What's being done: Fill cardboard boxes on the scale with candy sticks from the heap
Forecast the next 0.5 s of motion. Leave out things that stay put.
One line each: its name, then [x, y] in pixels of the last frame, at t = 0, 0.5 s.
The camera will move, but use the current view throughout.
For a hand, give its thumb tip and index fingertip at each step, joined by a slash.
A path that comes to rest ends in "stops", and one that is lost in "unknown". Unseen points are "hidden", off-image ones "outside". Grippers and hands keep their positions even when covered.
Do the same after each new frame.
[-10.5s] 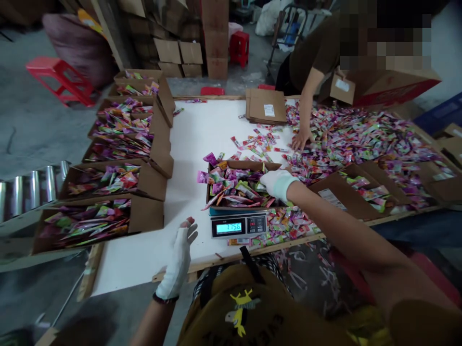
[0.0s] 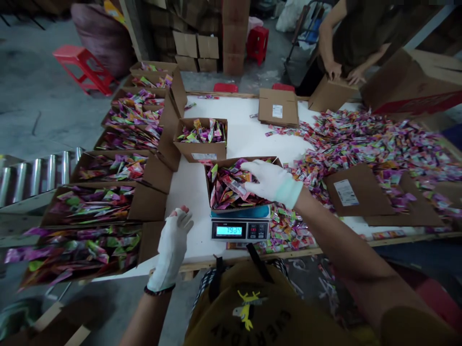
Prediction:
left hand: [173, 211]/[182, 211] [185, 206]/[190, 206]
right hand: [244, 184]/[239, 169] [259, 180]/[251, 181]

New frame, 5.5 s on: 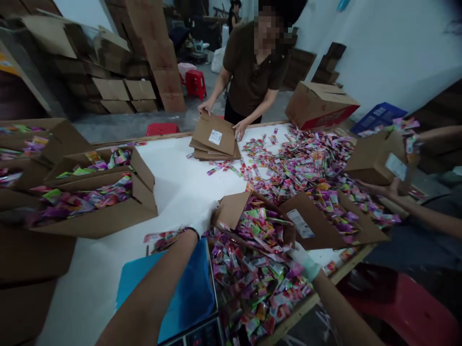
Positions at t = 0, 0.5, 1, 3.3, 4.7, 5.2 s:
open cardboard box of candy sticks: [254, 226] [180, 287] outside stops
right hand: [282, 247]/[287, 246] [233, 291]/[236, 288] [198, 334]/[202, 277] [295, 325]/[300, 290] outside outside

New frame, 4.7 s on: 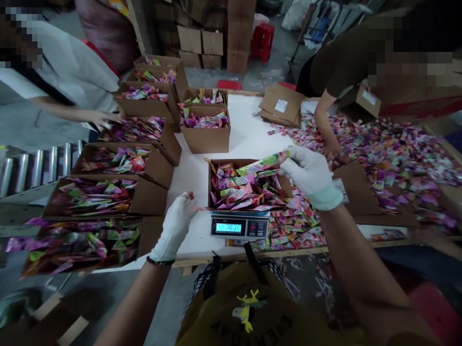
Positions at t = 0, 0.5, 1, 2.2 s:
green and pink candy sticks: [264, 163] [260, 172] hidden hidden
left hand: [189, 197]/[190, 195] [188, 182]/[194, 181] [179, 194]/[182, 194] [199, 252]/[196, 244]
right hand: [278, 159]/[275, 164] [277, 165]/[274, 171] [341, 182]/[342, 179] [312, 179]/[307, 178]

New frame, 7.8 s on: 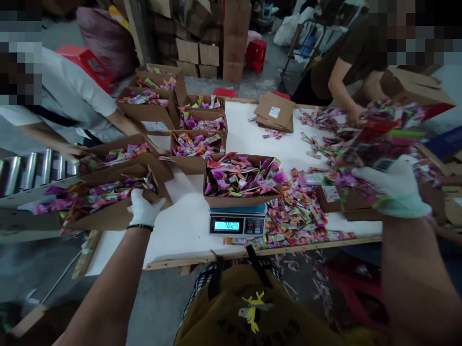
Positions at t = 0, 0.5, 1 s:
left hand: [141, 188]/[136, 194] [184, 233]/[182, 235] unknown
right hand: [345, 168]/[352, 162] [279, 182]/[277, 163] [240, 182]/[237, 169]

